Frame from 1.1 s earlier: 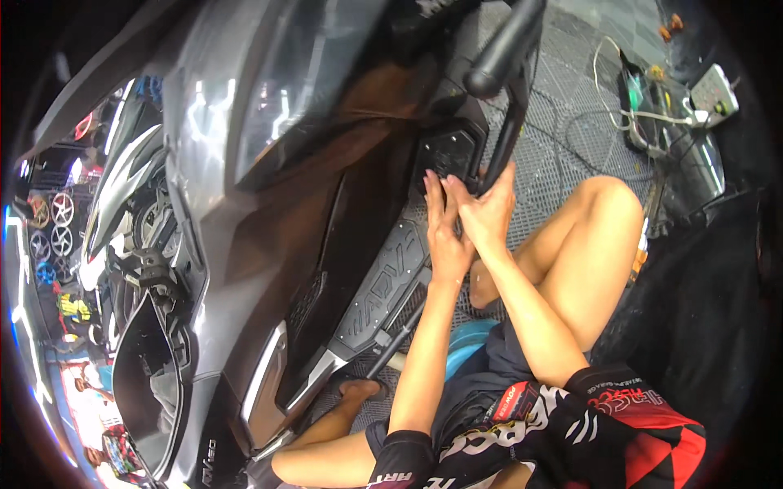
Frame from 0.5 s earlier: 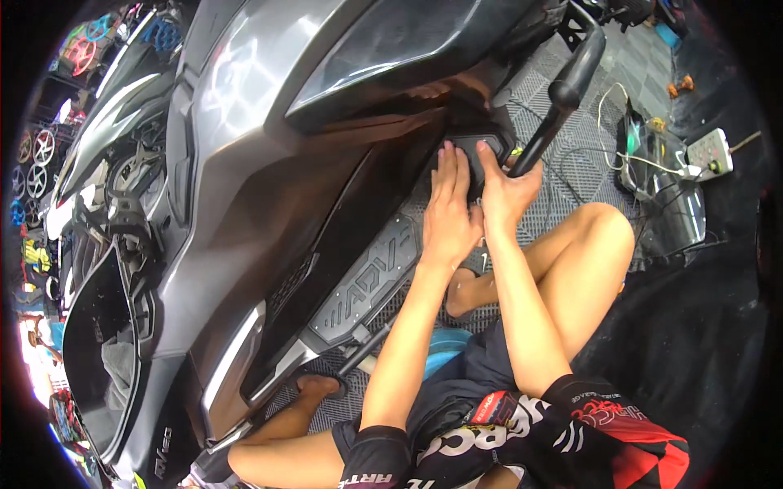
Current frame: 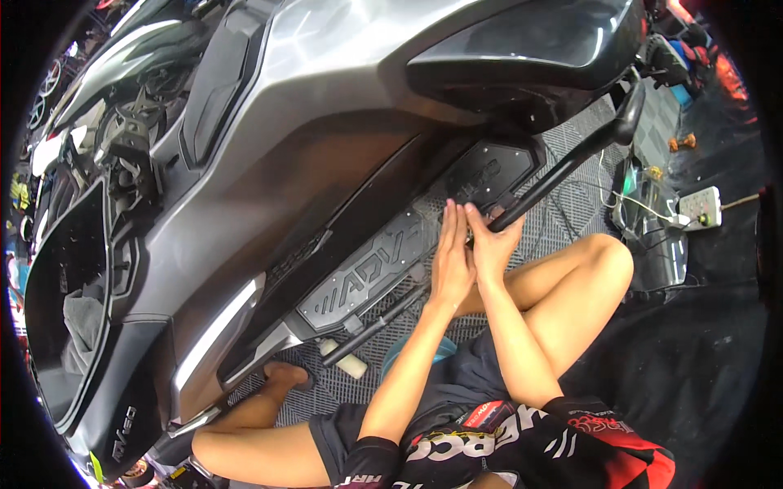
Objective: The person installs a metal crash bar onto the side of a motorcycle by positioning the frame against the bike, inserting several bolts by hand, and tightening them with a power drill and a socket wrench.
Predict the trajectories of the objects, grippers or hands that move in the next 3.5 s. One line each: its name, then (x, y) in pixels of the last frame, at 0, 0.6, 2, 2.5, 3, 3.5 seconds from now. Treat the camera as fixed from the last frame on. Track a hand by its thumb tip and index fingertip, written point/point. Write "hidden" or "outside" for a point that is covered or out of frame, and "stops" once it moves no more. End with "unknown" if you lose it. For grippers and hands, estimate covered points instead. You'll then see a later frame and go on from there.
white spray bottle: (346, 361) (346, 361) (314, 445) (58, 339) (82, 315) (82, 315)
left hand: (465, 241)/(457, 202) (458, 239)/(453, 206) (327, 449)/(289, 423) (64, 323)/(38, 314) (145, 362)/(91, 348) (75, 342)/(93, 354)
right hand: (473, 203)/(503, 193) (485, 199)/(503, 192) (409, 385)/(420, 372) (408, 386)/(418, 371) (407, 389)/(420, 371) (398, 398)/(413, 377)

